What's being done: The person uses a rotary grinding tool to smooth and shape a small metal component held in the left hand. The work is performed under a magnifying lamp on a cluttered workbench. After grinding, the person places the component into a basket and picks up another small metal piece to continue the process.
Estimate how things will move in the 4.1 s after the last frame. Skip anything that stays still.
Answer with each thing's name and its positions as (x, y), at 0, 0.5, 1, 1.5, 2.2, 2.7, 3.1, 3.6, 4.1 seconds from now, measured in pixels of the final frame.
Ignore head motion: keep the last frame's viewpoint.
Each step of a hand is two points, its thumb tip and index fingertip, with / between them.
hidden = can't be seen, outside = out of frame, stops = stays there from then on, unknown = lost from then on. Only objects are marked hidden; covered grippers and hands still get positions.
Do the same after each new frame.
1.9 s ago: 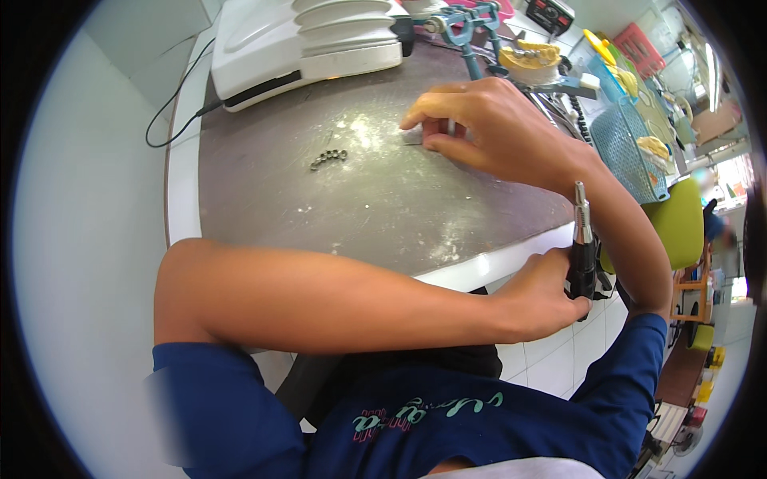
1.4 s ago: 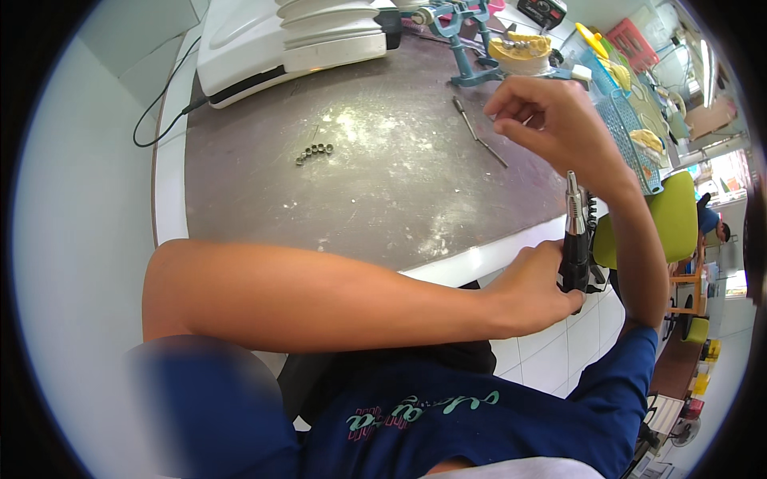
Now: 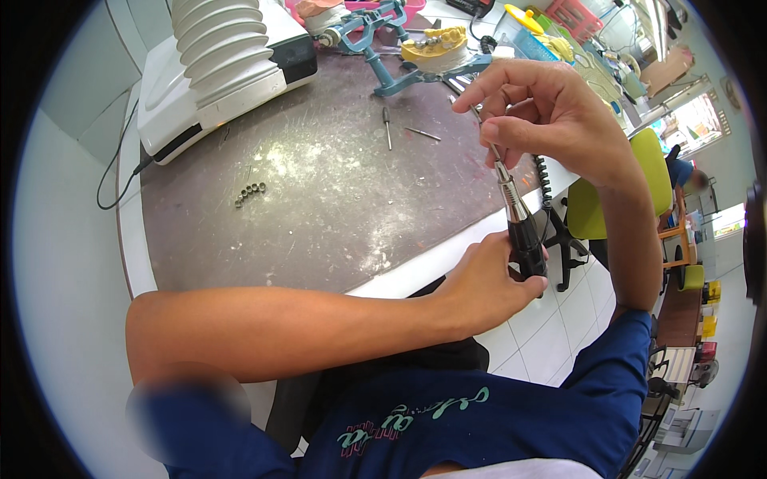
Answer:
black rotary grinding handpiece: (523, 232) (524, 232) (522, 229) (527, 223) (533, 222) (542, 303) (494, 258) (444, 162) (453, 169)
thin metal grinding bur: (481, 121) (482, 125) (480, 139) (492, 145) (500, 143) (467, 380) (368, 315) (320, 173) (321, 173)
left hand: (541, 286)/(534, 263) (543, 284)/(534, 263) (542, 282)/(533, 261) (545, 272)/(534, 255) (555, 263)/(542, 247) (548, 275)/(579, 262) (381, 186)/(404, 135) (258, 204)/(244, 159) (283, 154)/(286, 61)
right hand: (484, 130)/(462, 111) (486, 132)/(468, 124) (484, 143)/(469, 134) (503, 155)/(514, 147) (526, 214)/(544, 205) (600, 331)/(494, 342) (430, 312)/(389, 300) (374, 184)/(354, 167) (373, 192)/(352, 172)

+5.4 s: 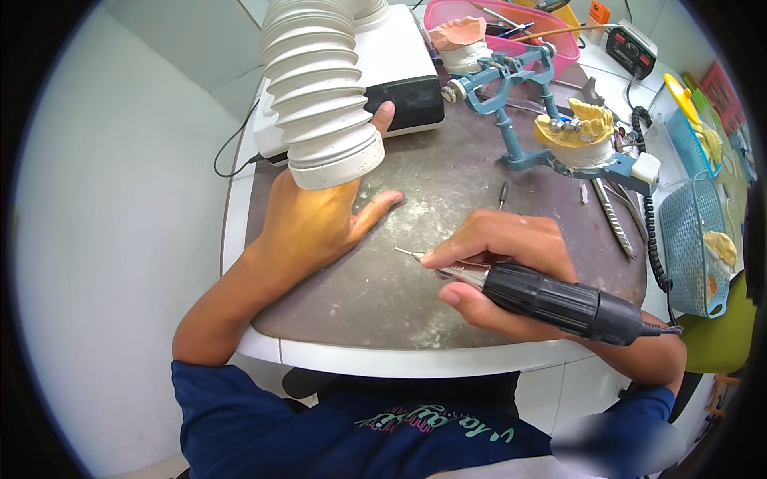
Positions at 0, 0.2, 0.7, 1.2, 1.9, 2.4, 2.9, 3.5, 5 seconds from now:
black rotary grinding handpiece: (539, 296) (542, 295) (565, 286) (496, 252) (487, 260) (482, 261) stops
thin metal grinding bur: (405, 251) (405, 249) (451, 211) hidden hidden hidden hidden hidden hidden
left hand: (393, 197)/(406, 107) (359, 216)/(368, 146) (369, 209)/(383, 181) (381, 200)/(397, 186) (374, 212)/(395, 198) (374, 217)/(396, 202) (371, 214)/(392, 200) stops
right hand: (450, 293)/(436, 261) (453, 294)/(440, 258) (478, 255)/(489, 229) (422, 223)/(438, 189) (420, 237)/(436, 206) (417, 240)/(430, 211) stops

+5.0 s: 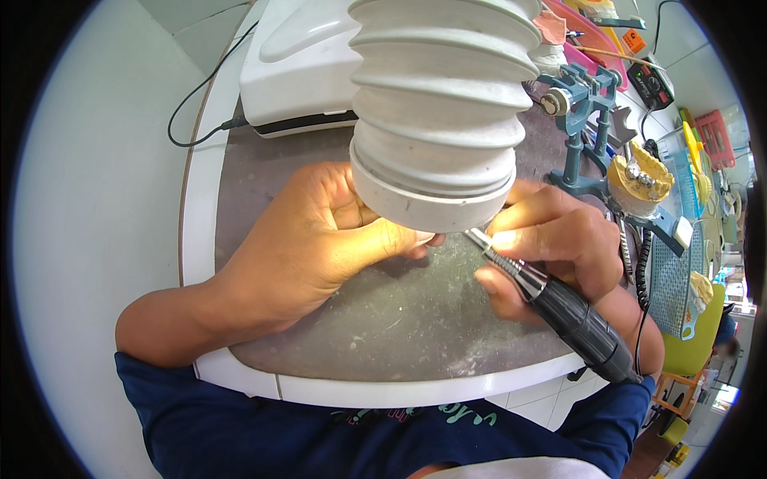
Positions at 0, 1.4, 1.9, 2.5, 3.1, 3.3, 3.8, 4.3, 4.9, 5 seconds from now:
black rotary grinding handpiece: (558, 305) (561, 305) (566, 300) (566, 306) (576, 327) (633, 347) hidden (564, 312) (555, 317) (555, 315)
thin metal grinding bur: hidden hidden hidden hidden (457, 222) (527, 248) hidden hidden hidden hidden
small curved metal dental bridge: hidden hidden hidden hidden (414, 229) (412, 228) (434, 210) (435, 221) (436, 236) (434, 236)
left hand: (426, 226)/(442, 209) (431, 226)/(441, 203) (434, 235)/(443, 180) (435, 232)/(444, 179) (415, 218)/(424, 189) (414, 221)/(421, 191) (430, 223)/(441, 190) (434, 216)/(445, 192) (436, 226)/(446, 171) (435, 224)/(445, 171)
right hand: (470, 263)/(503, 237) (473, 264)/(507, 238) (473, 266)/(511, 233) (478, 268)/(512, 235) (490, 289)/(503, 259) (558, 317)/(570, 273) unknown

